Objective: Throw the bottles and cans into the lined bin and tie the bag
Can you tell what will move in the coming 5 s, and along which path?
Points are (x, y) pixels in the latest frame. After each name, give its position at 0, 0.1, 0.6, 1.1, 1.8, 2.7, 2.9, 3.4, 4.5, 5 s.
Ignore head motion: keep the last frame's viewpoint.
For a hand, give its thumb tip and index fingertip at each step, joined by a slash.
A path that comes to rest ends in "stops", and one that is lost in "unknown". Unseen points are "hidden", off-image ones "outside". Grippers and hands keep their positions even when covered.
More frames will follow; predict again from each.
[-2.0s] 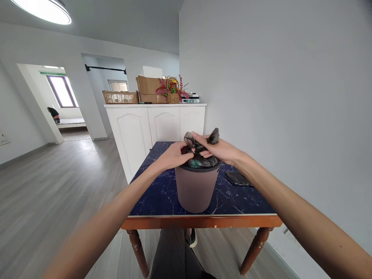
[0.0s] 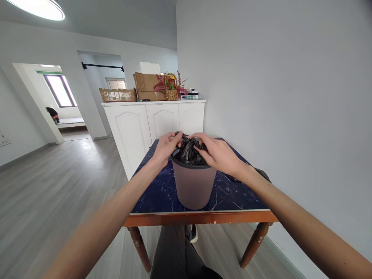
black bag of bottles and cans: (191, 153) (192, 154) (196, 156) (191, 156) (200, 136) (242, 141) (244, 145) (238, 148) (230, 152) (230, 152)
left hand: (187, 131)/(180, 140) (186, 130)/(180, 138) (179, 132)/(174, 140) (192, 125)/(184, 134) (157, 166)/(159, 173) (160, 177)/(159, 186) (160, 177)/(159, 185) (162, 177)/(160, 186) stops
right hand: (200, 149)/(192, 138) (201, 149)/(195, 139) (222, 156)/(224, 150) (196, 156)/(195, 152) (210, 108)/(217, 113) (254, 130)/(255, 130) (256, 134)/(256, 133) (226, 150)/(226, 151) (218, 168)/(223, 159) (230, 181)/(234, 175)

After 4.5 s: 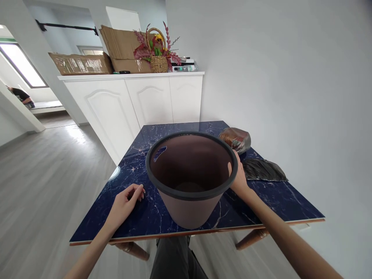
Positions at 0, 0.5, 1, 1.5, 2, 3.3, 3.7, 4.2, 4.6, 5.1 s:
empty black bin liner: (262, 170) (262, 170) (251, 173) (253, 194) (272, 246) hidden hidden hidden hidden hidden
left hand: (144, 186)/(142, 198) (146, 188)/(144, 195) (145, 188)/(143, 194) (144, 191)/(143, 195) (152, 212)/(151, 217) (144, 263)/(135, 252) (108, 220)/(110, 215) outside/(103, 274) outside unknown
right hand: (221, 167)/(226, 153) (235, 181)/(239, 173) (242, 183)/(240, 180) (244, 205)/(240, 204) (275, 249)/(267, 239) outside/(236, 272) outside/(276, 249) outside outside outside

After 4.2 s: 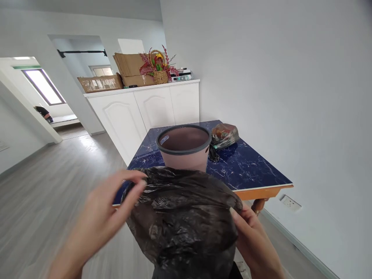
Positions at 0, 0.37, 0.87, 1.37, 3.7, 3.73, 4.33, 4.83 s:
empty black bin liner: (183, 217) (172, 208) (167, 210) (142, 207) (164, 107) (169, 106) (190, 172) (181, 157)
left hand: (142, 192)/(140, 182) (179, 213)/(170, 226) (130, 184)/(133, 195) unknown
right hand: (227, 207)/(217, 196) (192, 191)/(193, 185) (193, 203)/(197, 196) (221, 186)/(221, 179) (160, 82)/outside (163, 83)/outside (187, 143)/(174, 137) (185, 125)/(174, 123)

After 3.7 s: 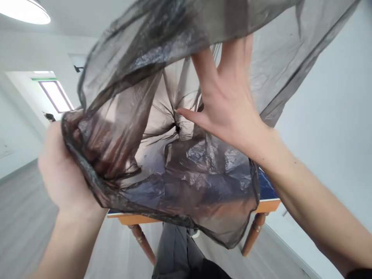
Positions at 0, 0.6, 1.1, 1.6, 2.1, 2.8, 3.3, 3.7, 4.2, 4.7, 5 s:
mauve plastic bin with dark rim: (187, 185) (187, 185) (187, 185) (187, 185) (187, 185) (187, 185) (187, 185) (187, 185) (187, 185) (193, 184) (222, 183)
empty black bin liner: (180, 128) (194, 180) (185, 166) (181, 158) (183, 160) (184, 158) (185, 161) (185, 161) (185, 164) (190, 164) (223, 159)
left hand: (97, 124)/(119, 136) (151, 139)/(148, 151) (151, 136)/(149, 148) (145, 134)/(144, 145) (150, 135)/(150, 145) (157, 139)/(154, 147) (161, 157)/(158, 158) (171, 174)/(158, 152) (162, 196)/(158, 175) (153, 186)/(151, 180) (152, 186)/(152, 180)
right hand: (176, 110)/(170, 50) (192, 154)/(180, 148) (189, 138)/(180, 136) (189, 143)/(186, 138) (170, 153)/(182, 162) (195, 130)/(190, 139) (205, 143)/(203, 146) (201, 172)/(208, 136) (211, 175)/(213, 138) (198, 171)/(198, 168) (228, 166)/(228, 163)

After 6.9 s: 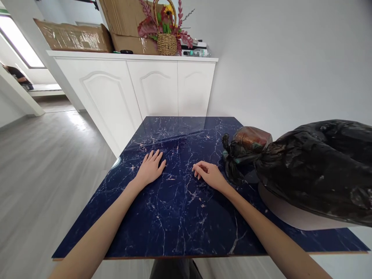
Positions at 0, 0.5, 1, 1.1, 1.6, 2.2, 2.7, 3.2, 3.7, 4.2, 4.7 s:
black bag of bottles and cans: (249, 145) (249, 145) (249, 145) (249, 145) (249, 145) (249, 145) (249, 145) (249, 143) (243, 144) (242, 145) (223, 143)
right hand: (194, 165)/(194, 172) (194, 165)/(194, 172) (194, 165)/(193, 172) (194, 165)/(193, 172) (194, 165)/(194, 172) (194, 166)/(194, 172) (199, 163)/(199, 168) (216, 160)/(223, 153) (211, 162)/(215, 156) (212, 164)/(215, 159) (204, 167)/(205, 161)

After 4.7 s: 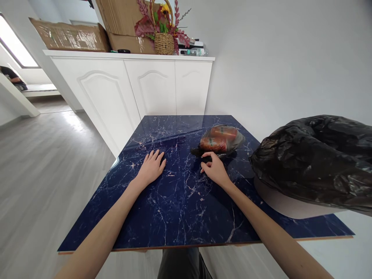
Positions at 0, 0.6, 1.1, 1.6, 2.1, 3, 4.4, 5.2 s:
black bag of bottles and cans: (220, 140) (191, 142) (192, 145) (190, 145) (190, 146) (190, 147) (190, 147) (183, 149)
left hand: (165, 161)/(164, 153) (180, 166)/(181, 164) (182, 169)/(182, 166) (176, 162)/(175, 163) (176, 163)/(172, 155) (175, 162)/(174, 162) (173, 162)/(171, 158) (164, 155)/(161, 147)
right hand: (202, 163)/(203, 158) (201, 164)/(196, 156) (195, 169)/(190, 162) (197, 165)/(193, 162) (195, 165)/(193, 161) (195, 165)/(194, 163) (190, 170)/(191, 170) (191, 168)/(189, 164)

